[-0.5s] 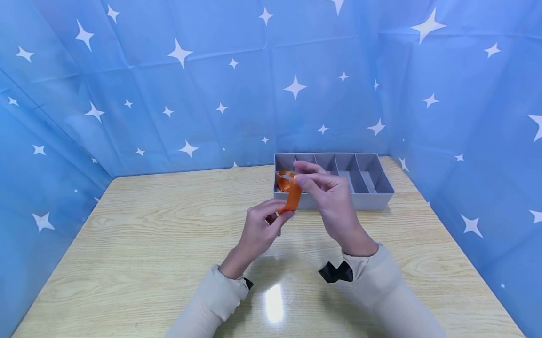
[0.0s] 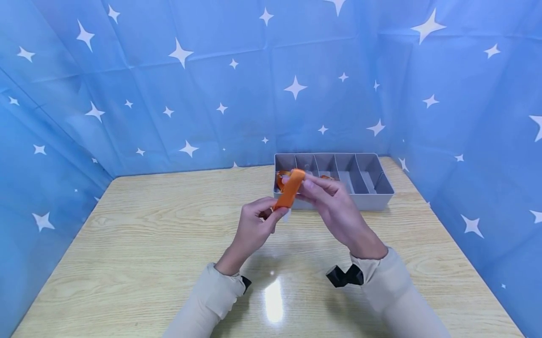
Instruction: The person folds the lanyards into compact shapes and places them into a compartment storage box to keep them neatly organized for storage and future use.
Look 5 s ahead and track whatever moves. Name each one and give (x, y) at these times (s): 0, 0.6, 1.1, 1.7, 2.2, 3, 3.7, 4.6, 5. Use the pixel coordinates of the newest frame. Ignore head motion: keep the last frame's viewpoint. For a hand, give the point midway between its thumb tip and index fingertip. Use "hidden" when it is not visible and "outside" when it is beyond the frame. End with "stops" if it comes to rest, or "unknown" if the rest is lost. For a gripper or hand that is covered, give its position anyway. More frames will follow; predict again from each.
orange lanyard: (290, 190) (287, 188) (289, 192) (289, 202) (290, 208) (290, 214) (288, 216) (287, 212) (292, 206)
right hand: (303, 179) (307, 178) (305, 190) (300, 197) (299, 203) (298, 209) (300, 206) (294, 213) (300, 204)

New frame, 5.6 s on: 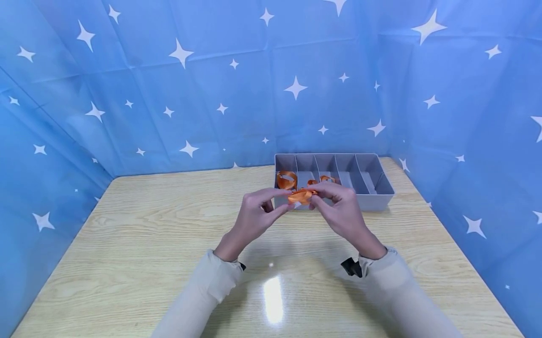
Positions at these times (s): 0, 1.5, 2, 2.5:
orange lanyard: (302, 197) (358, 178) (358, 177) (353, 176)
left hand: (299, 202) (284, 185) stops
right hand: (313, 195) (369, 174) (369, 173) (365, 175)

